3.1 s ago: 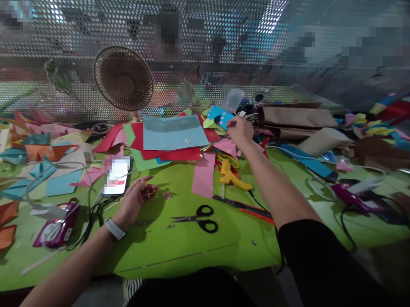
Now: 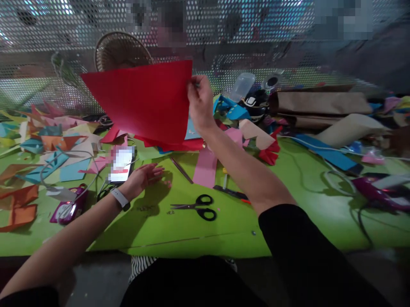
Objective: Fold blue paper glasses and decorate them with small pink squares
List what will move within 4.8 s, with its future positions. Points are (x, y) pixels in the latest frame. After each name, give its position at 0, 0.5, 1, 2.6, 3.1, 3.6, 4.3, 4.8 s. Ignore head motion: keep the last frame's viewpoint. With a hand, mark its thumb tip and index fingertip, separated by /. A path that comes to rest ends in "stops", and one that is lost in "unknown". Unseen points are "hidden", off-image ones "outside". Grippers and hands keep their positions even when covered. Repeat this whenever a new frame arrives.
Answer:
red paper sheet: (146, 102) (277, 115) (302, 265) hidden (153, 196) (179, 158) (173, 209) (171, 194)
pink paper strip: (206, 167) (206, 167) (206, 167) (217, 159) (221, 157) stops
orange and black utility knife: (236, 194) (236, 194) (236, 194) (270, 203) (267, 198) stops
right hand: (191, 82)/(186, 83) (357, 96)/(311, 98) (263, 153)/(257, 154) (215, 190)/(207, 178) unknown

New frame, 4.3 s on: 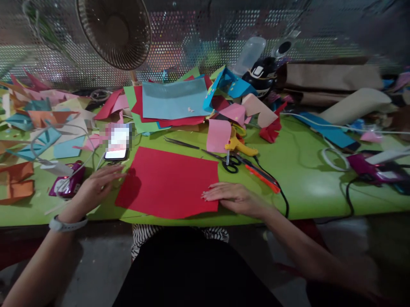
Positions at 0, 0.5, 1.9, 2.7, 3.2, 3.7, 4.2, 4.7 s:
red paper sheet: (170, 182) (167, 169) (159, 159) (157, 158) (158, 154) (160, 154) stops
left hand: (117, 182)/(129, 177) (171, 181)/(161, 188) (164, 179)/(178, 169) (172, 185)/(177, 168) (171, 183)/(181, 164) (170, 181)/(178, 159) stops
right hand: (214, 200)/(203, 202) (199, 176)/(194, 163) (191, 180)/(180, 169) (186, 187)/(181, 170) (186, 185)/(182, 168) (186, 190)/(185, 168) stops

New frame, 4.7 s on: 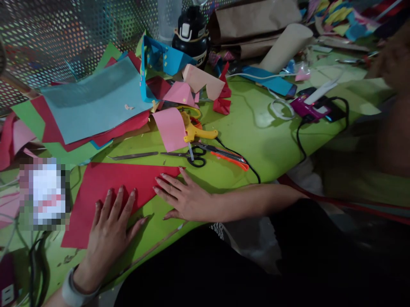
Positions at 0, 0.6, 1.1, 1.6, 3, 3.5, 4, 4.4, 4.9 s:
red paper sheet: (112, 189) (114, 190) (117, 194) (116, 194) (116, 208) (115, 205) (118, 207) (120, 207) (126, 208)
left hand: (140, 215)/(136, 192) (142, 217)/(136, 191) (145, 222)/(135, 196) (151, 230)/(140, 197) (111, 291)/(105, 251) (109, 289)/(103, 249) (104, 299)/(102, 255) (103, 262)/(84, 234) (105, 257)/(81, 230)
right hand: (163, 219)/(154, 189) (164, 221)/(154, 190) (165, 221)/(155, 194) (166, 219)/(155, 194) (185, 206)/(179, 173) (146, 249)/(131, 210) (181, 199)/(180, 177) (125, 192)/(123, 175) (127, 194)/(128, 178)

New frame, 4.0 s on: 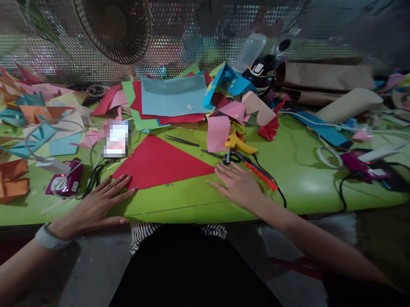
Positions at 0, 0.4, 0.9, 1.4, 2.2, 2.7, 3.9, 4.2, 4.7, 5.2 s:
red paper sheet: (160, 163) (158, 166) (162, 169) (161, 167) (155, 164) (169, 180) (163, 197) (164, 196) (164, 192) (161, 191)
metal tweezers: (182, 141) (182, 141) (182, 141) (182, 141) (182, 141) (182, 141) (182, 141) (178, 133) (184, 128) (182, 130)
left hand: (126, 219)/(137, 188) (136, 193)/(131, 169) (137, 191)/(132, 165) (127, 178)/(104, 150) (140, 177)/(136, 169) unknown
right hand: (208, 181)/(211, 167) (164, 158)/(167, 147) (164, 161)/(169, 151) (166, 161)/(168, 149) (169, 150)/(174, 133) (197, 148)/(190, 151) (193, 149)/(185, 142) (189, 138)/(186, 139) (191, 133)/(190, 133) (188, 153)/(181, 146)

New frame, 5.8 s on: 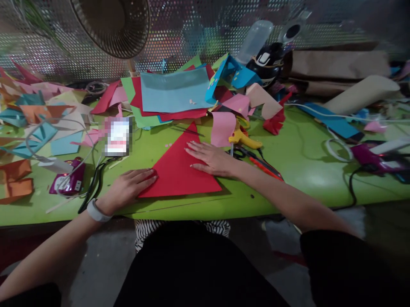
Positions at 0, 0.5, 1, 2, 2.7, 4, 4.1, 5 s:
red paper sheet: (181, 169) (186, 159) (181, 156) (184, 151) (185, 150) (186, 154) stops
left hand: (146, 188)/(159, 178) (152, 181)/(159, 177) (154, 165)/(144, 174) (181, 195)/(186, 164) (180, 195)/(185, 165) (163, 192)/(166, 161) (159, 193)/(162, 162) (168, 193)/(167, 160)
right hand: (192, 166)/(184, 149) (207, 186)/(195, 172) (194, 153)/(205, 159) (199, 150)/(204, 153) (186, 198)/(185, 165) (187, 198)/(184, 168) stops

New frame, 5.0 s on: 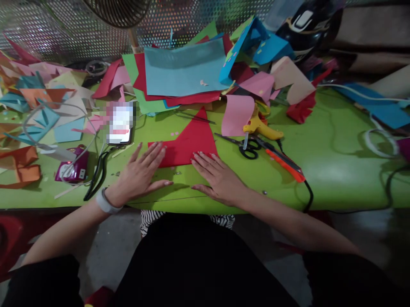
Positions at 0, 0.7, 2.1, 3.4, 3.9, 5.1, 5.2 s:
left hand: (171, 184)/(171, 149) (190, 194)/(192, 155) (162, 203)/(162, 163) (159, 194)/(162, 161) (201, 161)/(187, 167) (152, 166)/(133, 176) (149, 166)/(130, 176)
right hand: (192, 188)/(189, 160) (189, 193)/(185, 164) (204, 174)/(208, 161) (202, 160)/(220, 159) (196, 162)/(213, 161) (198, 161)/(215, 159) (205, 160)/(222, 159)

